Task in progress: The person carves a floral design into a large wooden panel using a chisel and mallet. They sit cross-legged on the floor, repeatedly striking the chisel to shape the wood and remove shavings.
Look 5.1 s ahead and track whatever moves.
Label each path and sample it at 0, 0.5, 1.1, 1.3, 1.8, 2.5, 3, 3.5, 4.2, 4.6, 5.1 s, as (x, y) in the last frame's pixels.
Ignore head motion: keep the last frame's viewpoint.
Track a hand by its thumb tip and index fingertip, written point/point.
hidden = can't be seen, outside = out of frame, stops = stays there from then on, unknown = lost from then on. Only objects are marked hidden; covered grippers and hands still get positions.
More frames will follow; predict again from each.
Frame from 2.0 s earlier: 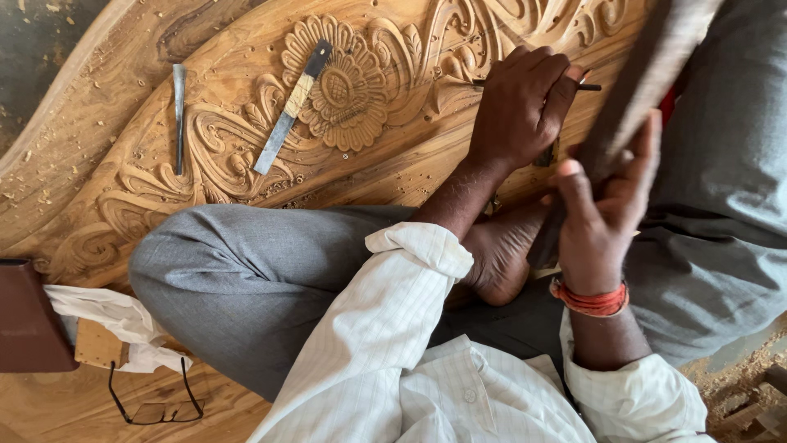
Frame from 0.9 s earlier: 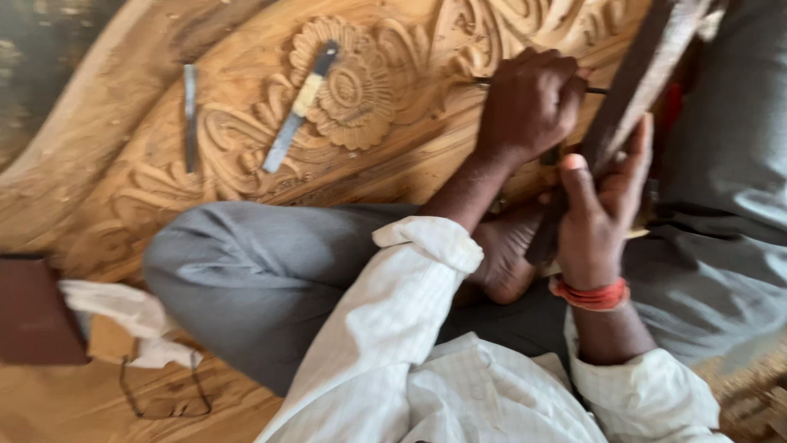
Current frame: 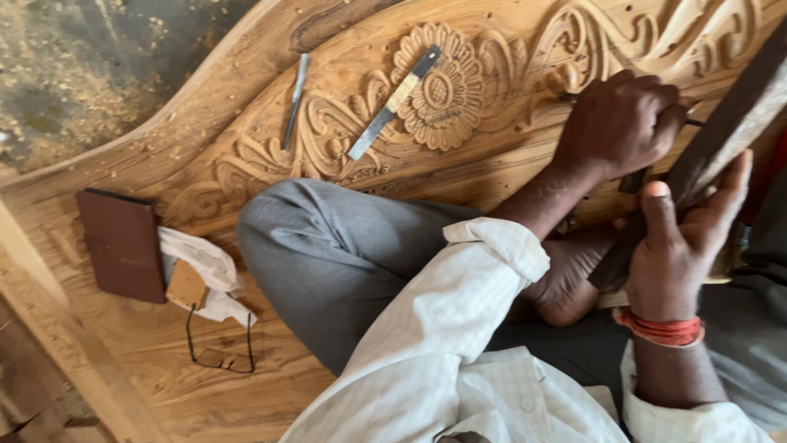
dark wooden mallet stick: (706, 154) (721, 155) (714, 161) (684, 177) (690, 190) (769, 164) (776, 176) (723, 168) (725, 157) (712, 151) (716, 155)
thin dark metal carving chisel: (633, 111) (633, 112) (590, 101) (417, 100) (327, 66) (615, 160) (620, 129) (617, 124) (620, 114) (627, 107) (629, 101)
flat chisel with tape wrap: (395, 102) (395, 102) (395, 102) (395, 102) (389, 69) (388, 83) stops
left hand: (678, 106)/(668, 113) (685, 108)/(667, 118) (649, 98)/(619, 92) (454, 54)/(444, 39) (363, 73)/(352, 71) (667, 166)/(645, 169) (682, 135)/(651, 147) (679, 130)/(653, 138) (674, 108)/(639, 137) (689, 91)/(661, 120) (689, 84)/(662, 111)
right hand: (654, 191)/(741, 158) (665, 189)/(745, 157) (670, 188)/(747, 159) (660, 186)/(735, 149) (674, 184)/(681, 182) (706, 199)/(786, 172) (710, 206)/outside (654, 209)/(734, 181) (626, 209)/(734, 181) (646, 199)/(753, 169) (663, 196)/(757, 160)

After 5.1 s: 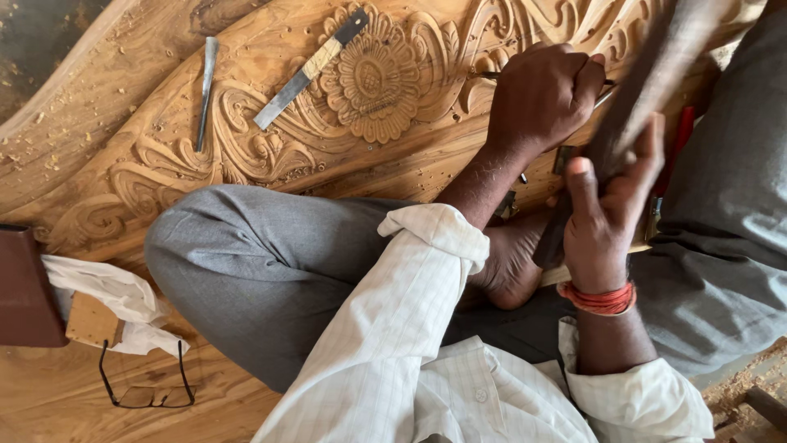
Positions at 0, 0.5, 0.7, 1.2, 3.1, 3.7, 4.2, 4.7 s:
dark wooden mallet stick: (625, 123) (627, 120) (640, 118) (639, 117) (670, 93) (686, 107) (703, 110) (695, 113)
thin dark metal carving chisel: (547, 79) (550, 73) (549, 74) (548, 64) hidden (465, 29) (450, 32) (410, 43)
left hand: (596, 60)/(576, 87) (598, 51)/(579, 82) (599, 52)/(579, 79) (592, 38)/(573, 67) outside (472, 40)/(462, 31) (462, 43)/(452, 29) (421, 47)/(416, 36)
right hand: (585, 164)/(657, 125) (591, 160)/(655, 121) (595, 157)/(655, 117) (597, 153)/(655, 112) (651, 113)/(692, 56) (670, 112)/(704, 64) (688, 104)/(728, 50) (687, 108)/(720, 54)

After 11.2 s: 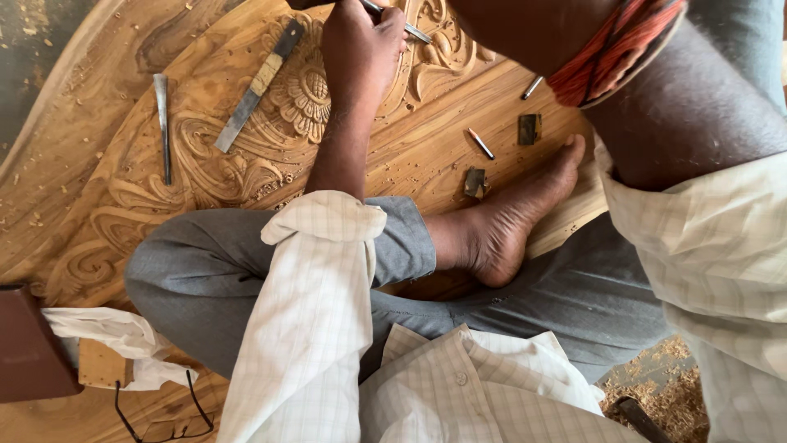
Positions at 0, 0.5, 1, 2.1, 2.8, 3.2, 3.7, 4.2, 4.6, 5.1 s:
dark wooden mallet stick: hidden hidden (547, 6) (615, 1) (611, 161) (613, 159) (602, 141) (578, 129) (576, 130) (571, 130)
thin dark metal carving chisel: (391, 17) (400, 16) (360, 3) (492, 150) (474, 133) (464, 127) (459, 121) stops
left hand: (390, 7)/(380, 5) outside/(398, 9) (371, 3)/(378, 4) (500, 173)/(515, 143) (475, 152)/(496, 123) (472, 139)/(483, 117) (467, 134)/(480, 109) (463, 124)/(476, 105) stops

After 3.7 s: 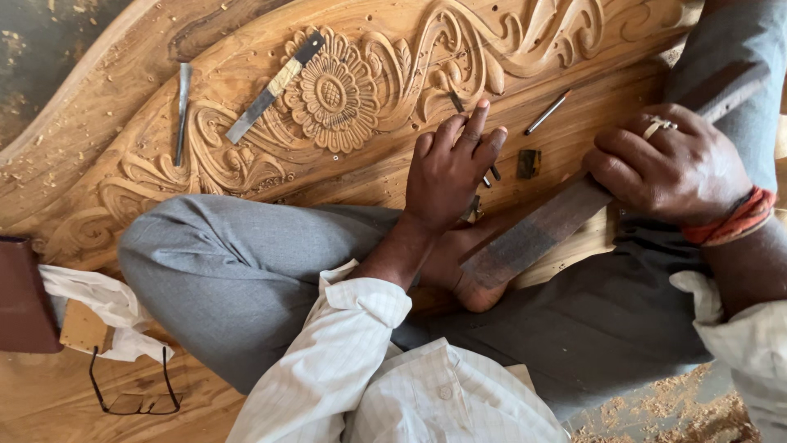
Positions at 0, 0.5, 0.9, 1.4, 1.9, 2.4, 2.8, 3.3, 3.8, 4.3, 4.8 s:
dark wooden mallet stick: (609, 182) (588, 166) (586, 166) (581, 165) (571, 164) (567, 157) (570, 167) (572, 167) (581, 164) (586, 158) (594, 148)
left hand: (481, 149)/(498, 127) (478, 138)/(494, 123) (479, 136)/(494, 120) (480, 132)/(492, 121) (483, 131)/(490, 125) (488, 140)/(492, 121) (480, 135)/(488, 129) (480, 137)/(489, 127) (477, 147)/(489, 135) (471, 148)/(486, 137) (475, 148)/(480, 140)
right hand: (595, 163)/(592, 152) (582, 148)/(575, 137) (566, 160)/(567, 136) (553, 162)/(571, 132) (554, 178)/(565, 131) (567, 171)/(565, 130) (564, 176)/(563, 138) (563, 169)/(565, 142) (572, 162)/(576, 142) (573, 145)/(580, 140) (581, 140)/(583, 135)

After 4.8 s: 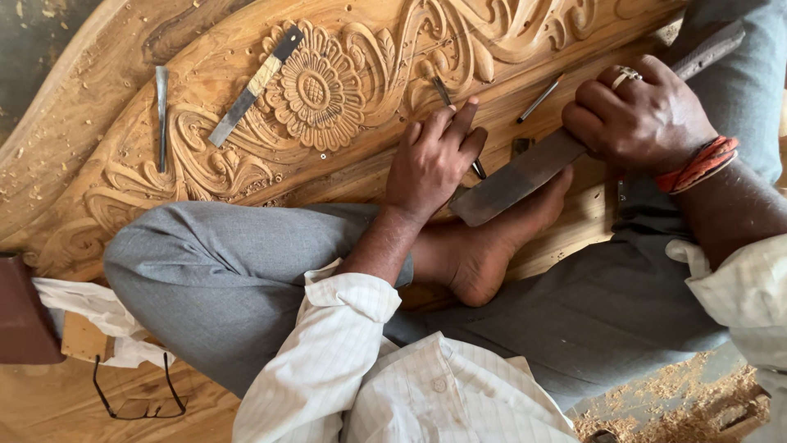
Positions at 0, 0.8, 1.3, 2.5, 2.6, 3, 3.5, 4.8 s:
dark wooden mallet stick: (588, 130) (586, 127) (585, 128) (575, 131) (573, 122) (568, 133) (564, 132) (623, 75)
thin dark metal carving chisel: (460, 128) (455, 125) (458, 124) (457, 124) (454, 120) (458, 122) (456, 114) (390, 22)
left hand: (467, 139)/(471, 130) (463, 139)/(467, 130) (463, 134)/(466, 130) (464, 130)/(461, 127) (464, 130)/(460, 127) (465, 130)/(460, 126) (474, 125)/(463, 122) (415, 28)/(406, 7)
right hand: (574, 123)/(575, 118) (569, 120)/(570, 114) (569, 123)/(576, 116) (570, 130)/(570, 103) (568, 129)/(570, 104) (566, 137)/(564, 104) (563, 148)/(568, 110) (576, 112)/(595, 93)

